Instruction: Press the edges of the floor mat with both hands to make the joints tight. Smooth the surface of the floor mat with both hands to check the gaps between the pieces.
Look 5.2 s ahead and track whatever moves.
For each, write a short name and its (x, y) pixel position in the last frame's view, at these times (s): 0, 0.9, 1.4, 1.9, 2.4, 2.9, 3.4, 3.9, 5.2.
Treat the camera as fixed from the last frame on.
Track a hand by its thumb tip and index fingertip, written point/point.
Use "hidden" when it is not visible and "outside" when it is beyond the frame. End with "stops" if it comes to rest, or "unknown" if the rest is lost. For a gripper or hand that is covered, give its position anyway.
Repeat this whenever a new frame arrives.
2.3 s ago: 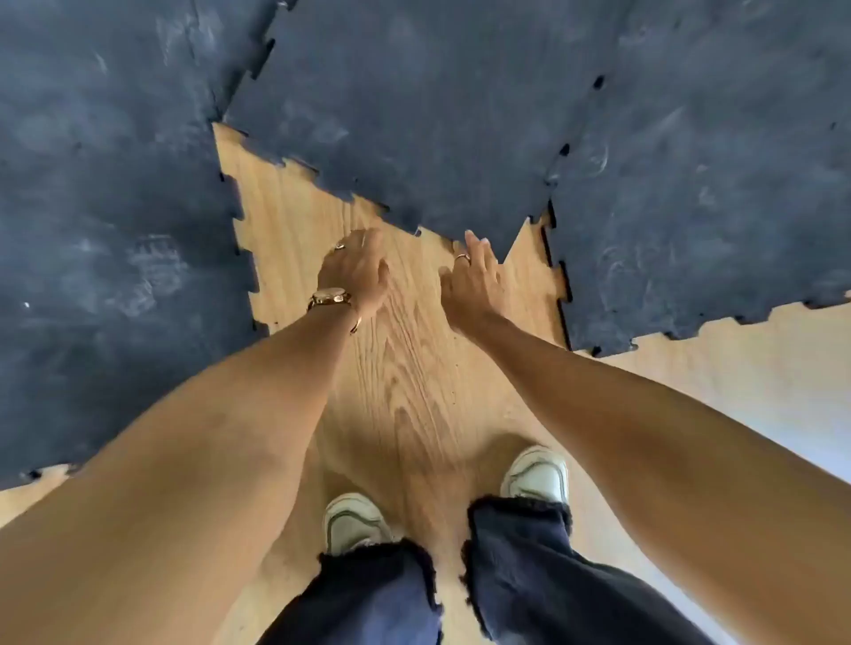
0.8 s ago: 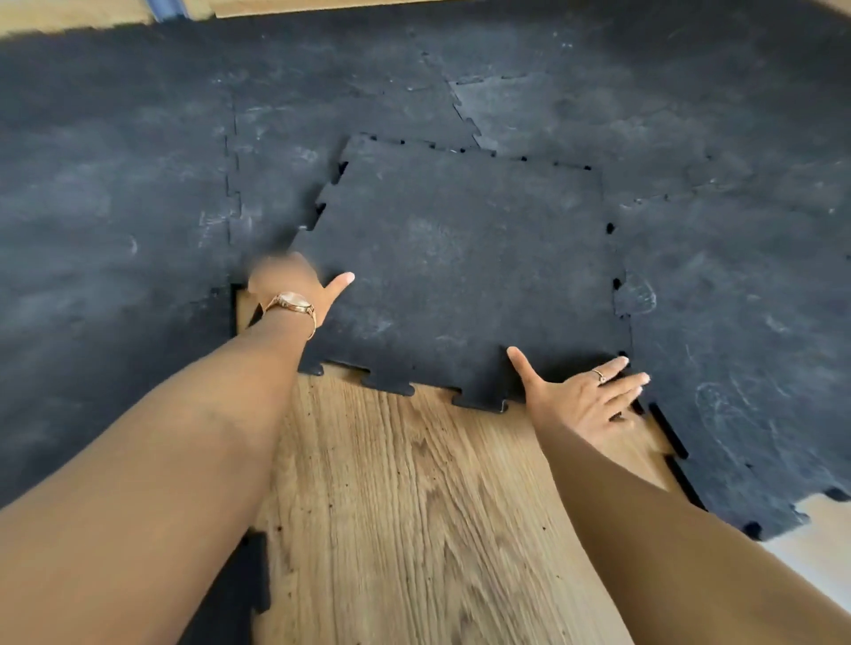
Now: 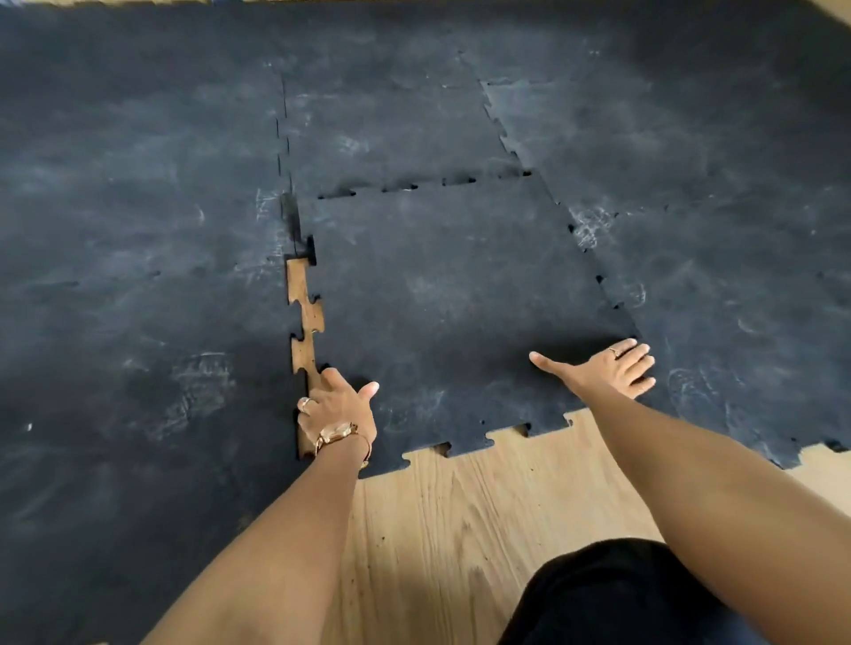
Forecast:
black interlocking floor mat tile: (452, 309) (467, 344) (470, 387) (465, 394) (466, 386) (467, 371) (468, 366) (487, 334) (502, 287)
left hand: (368, 382)/(327, 385) (353, 429)/(315, 441) (351, 492)/(313, 512) (359, 523)/(314, 514) (349, 463)/(309, 429) (354, 456)/(316, 410) (560, 344)/(543, 306) (548, 297)/(516, 274) (537, 265)/(521, 258)
right hand: (529, 352)/(636, 344) (578, 389)/(647, 412) (587, 436)/(644, 453) (604, 427)/(674, 430) (641, 421)/(662, 429) (644, 411)/(659, 415) (699, 348)/(711, 372) (661, 354)/(692, 359) (609, 281)/(643, 289)

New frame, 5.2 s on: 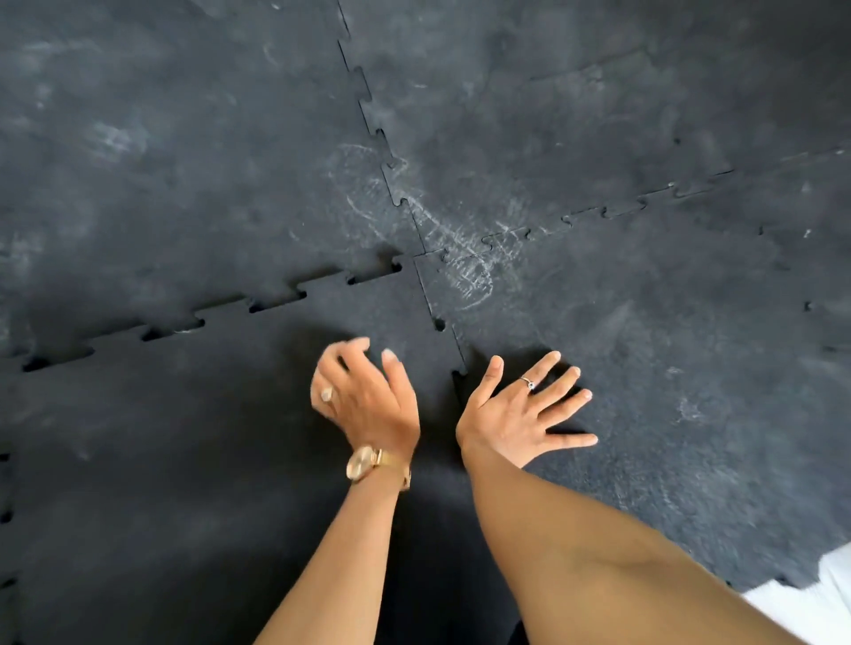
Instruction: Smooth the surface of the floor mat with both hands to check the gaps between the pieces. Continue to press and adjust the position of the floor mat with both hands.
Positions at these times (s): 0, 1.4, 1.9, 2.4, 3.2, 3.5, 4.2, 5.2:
black interlocking floor mat tile: (250, 505) (248, 429) (248, 429) (248, 429) (246, 477) (233, 460) (219, 470) (125, 476)

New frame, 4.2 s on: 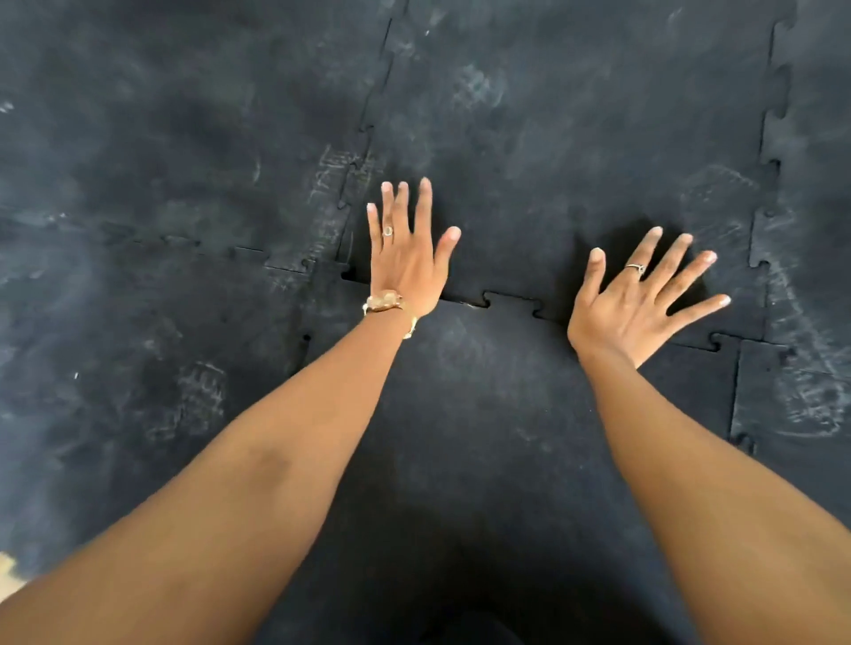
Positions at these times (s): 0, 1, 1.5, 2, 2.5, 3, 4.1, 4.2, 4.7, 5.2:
black interlocking floor mat tile: (503, 495) (447, 456) (440, 458) (447, 487) (444, 475) (437, 464) (441, 544) (424, 571) (422, 570) (432, 543)
left hand: (443, 224)/(412, 183) (395, 257)/(378, 204) (393, 256)/(375, 201) (367, 351)/(352, 296) (343, 335)/(334, 291) (346, 379)/(327, 329) (334, 403)/(316, 351) (324, 476)/(315, 413) (331, 474)/(324, 416) (331, 466)/(333, 413)
right hand: (601, 252)/(662, 238) (474, 277)/(534, 260) (424, 307)/(489, 293) (406, 322)/(454, 292) (407, 321)/(451, 294) (406, 322)/(452, 293) (368, 460)/(397, 387) (350, 524)/(387, 423) (335, 611)/(361, 471) (330, 605)/(362, 469)

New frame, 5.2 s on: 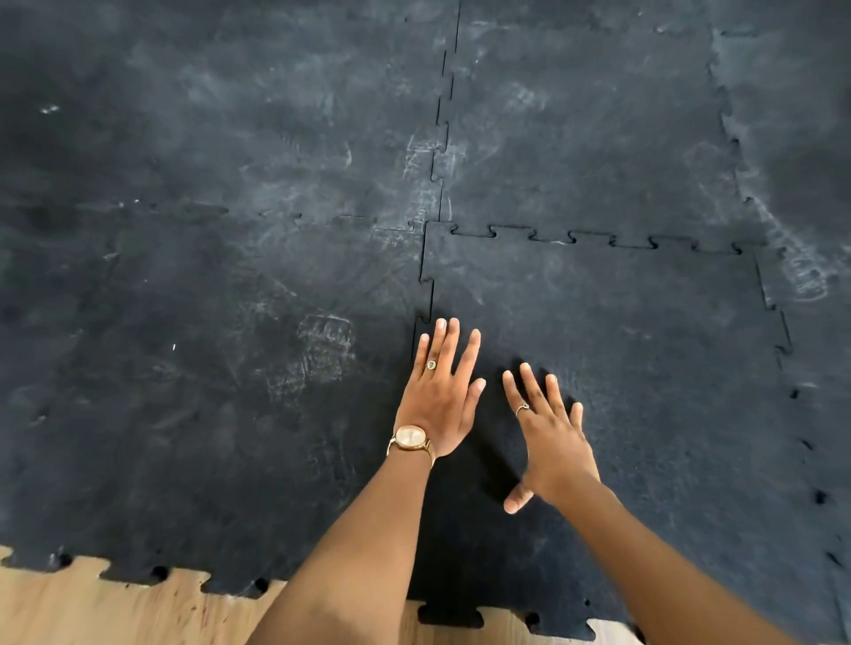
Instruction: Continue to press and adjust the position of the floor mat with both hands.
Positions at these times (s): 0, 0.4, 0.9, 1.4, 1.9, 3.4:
black interlocking floor mat tile: (602, 402) (611, 404) (601, 405) (603, 407) (600, 403) (590, 357)
left hand: (478, 379)/(470, 334) (477, 454)/(462, 403) (473, 484)/(462, 428) (472, 466)/(459, 418) (493, 425)/(483, 374) (502, 495)/(472, 426)
right hand: (501, 505)/(515, 368) (499, 506)/(537, 389) (505, 510)/(540, 395) (512, 513)/(541, 398) (513, 513)/(542, 400) (514, 495)/(546, 439)

